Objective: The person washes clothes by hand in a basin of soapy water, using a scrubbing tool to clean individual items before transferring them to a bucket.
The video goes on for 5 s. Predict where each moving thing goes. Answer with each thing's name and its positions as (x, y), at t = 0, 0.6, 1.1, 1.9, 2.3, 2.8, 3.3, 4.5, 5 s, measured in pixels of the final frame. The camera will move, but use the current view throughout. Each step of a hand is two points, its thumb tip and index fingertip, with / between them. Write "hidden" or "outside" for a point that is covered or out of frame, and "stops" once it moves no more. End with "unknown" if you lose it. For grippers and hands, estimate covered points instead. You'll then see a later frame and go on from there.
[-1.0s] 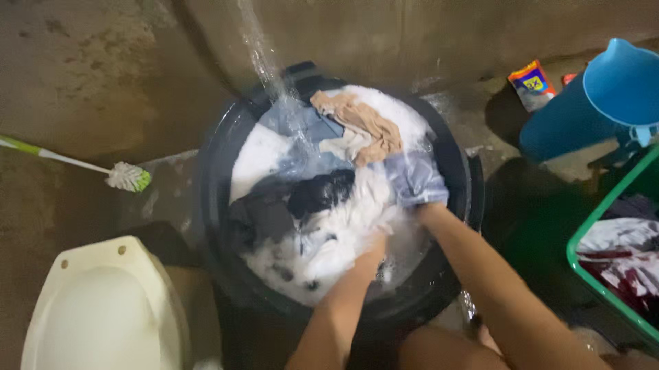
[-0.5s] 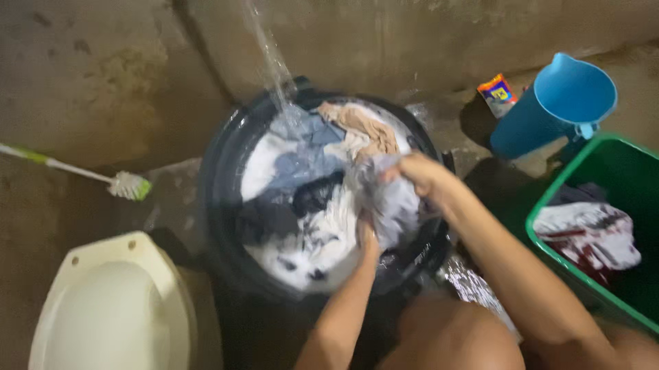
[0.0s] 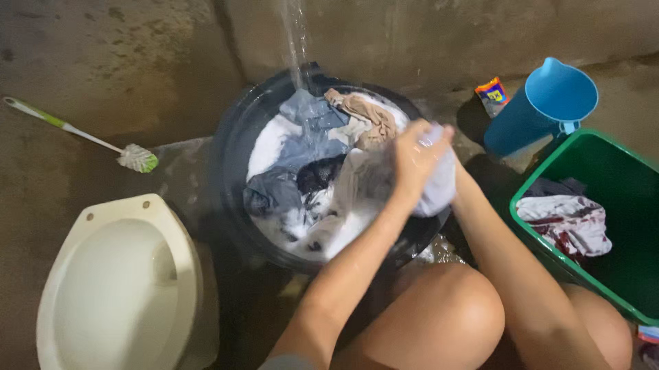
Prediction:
pale lavender striped garment: (420, 177) (360, 174) (374, 169) (388, 152) (364, 144) (359, 164) (366, 155) (394, 174) (488, 173)
left hand: (437, 134)/(428, 136) (339, 164)/(322, 143) (343, 167)/(325, 150) (382, 109)/(376, 119) (304, 138)/(313, 132) (335, 152)/(358, 139) (320, 184)/(354, 183) (419, 218)/(421, 214) (481, 173)/(487, 155)
right hand: (424, 134)/(411, 140) (383, 192)/(387, 146) (369, 210)/(363, 162) (392, 191)/(401, 127) (403, 120)/(401, 119) (369, 137)/(367, 135) (369, 122)/(364, 111) (378, 156)/(373, 157) (499, 150)/(494, 151)

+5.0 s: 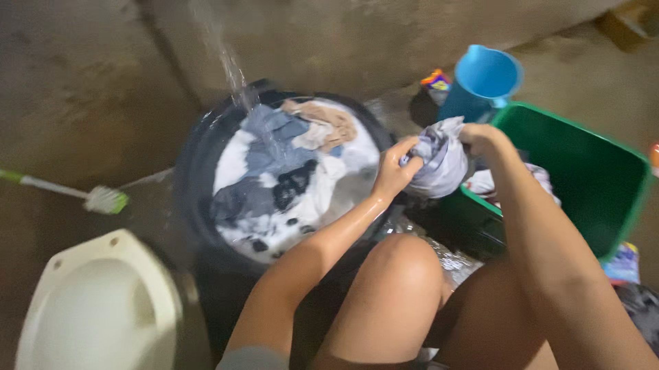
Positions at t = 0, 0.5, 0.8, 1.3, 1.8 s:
pale lavender striped garment: (437, 159) (519, 189) stops
blue-gray garment: (273, 141) (273, 141) (273, 141) (272, 143) (266, 166)
tan garment: (326, 118) (326, 118) (326, 118) (322, 123) (306, 140)
left hand: (422, 160)/(426, 143) (477, 149)/(474, 132) (345, 144)/(341, 132) (299, 153)/(283, 121) (299, 176)/(289, 180)
right hand: (446, 136)/(443, 138) (568, 173)/(585, 169) (473, 141)/(470, 118) (348, 164)/(336, 145) (317, 163)/(310, 115)

